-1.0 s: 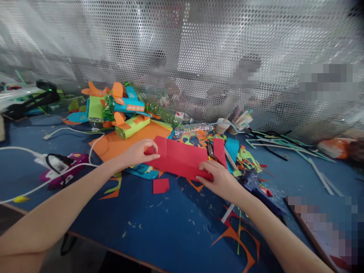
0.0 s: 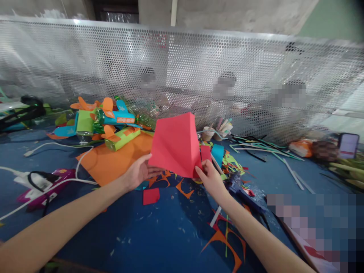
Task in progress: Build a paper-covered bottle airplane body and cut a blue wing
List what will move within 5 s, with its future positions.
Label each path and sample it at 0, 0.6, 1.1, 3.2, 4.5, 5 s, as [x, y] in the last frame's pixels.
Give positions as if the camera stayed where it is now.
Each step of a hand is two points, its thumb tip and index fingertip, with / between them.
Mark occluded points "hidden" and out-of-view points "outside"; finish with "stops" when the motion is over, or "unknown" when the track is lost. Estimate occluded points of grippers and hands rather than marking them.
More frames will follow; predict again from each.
large red paper sheet: [176, 145] [177, 151] [175, 150] [157, 150] [148, 136] [149, 137]
yellow-handled scissors: hidden hidden hidden [209, 155] [198, 179] hidden
left hand: [154, 155]/[160, 157] [162, 166]/[163, 166] [143, 148]/[157, 154] [149, 155]/[152, 151] [144, 147]/[145, 140] [144, 147]/[146, 141]
right hand: [195, 166]/[202, 169] [194, 167]/[197, 163] [191, 171]/[192, 164] [198, 163]/[200, 161] [193, 170]/[190, 186] unknown

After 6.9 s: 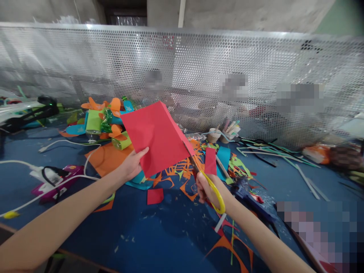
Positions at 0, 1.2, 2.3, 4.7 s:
large red paper sheet: [156, 138] [162, 144] [162, 143] [168, 152]
left hand: [149, 148]/[150, 141] [154, 152]/[157, 146] [154, 152]/[156, 145] [158, 158]/[162, 154]

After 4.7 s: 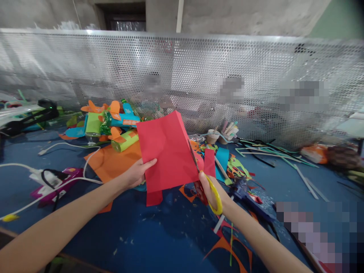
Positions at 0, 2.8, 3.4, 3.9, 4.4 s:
large red paper sheet: [167, 153] [169, 159] [169, 159] [173, 166] [172, 166]
left hand: [157, 159]/[161, 155] [160, 167]/[163, 162] [161, 168]/[164, 162] [162, 173]/[166, 167] [161, 173]/[166, 166]

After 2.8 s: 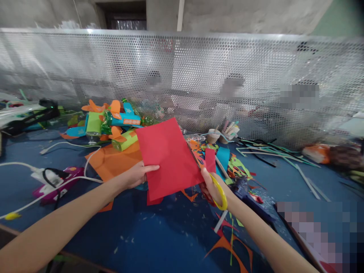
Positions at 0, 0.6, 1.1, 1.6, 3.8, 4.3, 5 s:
large red paper sheet: [169, 159] [169, 158] [173, 165] [173, 165] [175, 171] stops
left hand: [161, 166]/[163, 161] [162, 167]/[164, 161] [162, 172]/[167, 166] [162, 172]/[166, 166] [162, 177]/[168, 171] stops
right hand: [200, 167]/[208, 189] [199, 170]/[195, 189] [201, 171]/[189, 178] [201, 168]/[191, 178] [202, 170]/[190, 179] [202, 168]/[190, 177] [203, 168]/[193, 179]

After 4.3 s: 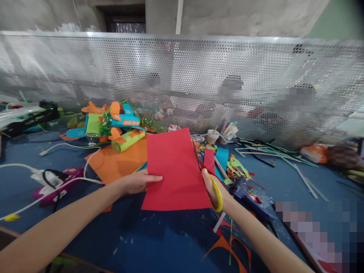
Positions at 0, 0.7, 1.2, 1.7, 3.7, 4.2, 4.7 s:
large red paper sheet: [175, 171] [175, 171] [175, 171] [169, 172] [175, 180] stops
left hand: [162, 178]/[169, 174] [163, 179]/[170, 173] [163, 179]/[170, 173] [158, 162]/[164, 166] [164, 171]/[168, 167] stops
right hand: [201, 169]/[189, 178] [202, 169]/[192, 179] [201, 168]/[198, 183] [198, 171]/[200, 187] unknown

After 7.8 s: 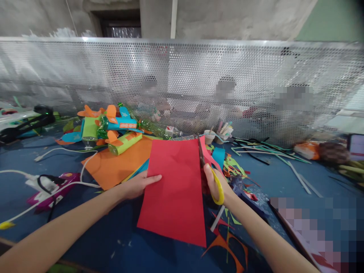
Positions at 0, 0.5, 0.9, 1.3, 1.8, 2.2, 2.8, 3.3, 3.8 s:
large red paper sheet: [174, 189] [175, 188] [175, 191] [175, 190] [176, 190] [176, 190] [171, 178] [159, 148] [181, 192]
yellow-handled scissors: [208, 171] [204, 174] [204, 174] [203, 174] [204, 175] [203, 173] [193, 172] [192, 187] hidden
left hand: [162, 176]/[167, 174] [148, 138]/[158, 143] [195, 147]/[194, 140] [194, 146]/[191, 140] [194, 147]/[189, 138] [193, 148]/[188, 139] [178, 138]/[179, 138] [160, 109]/[162, 109] [188, 150]/[190, 151]

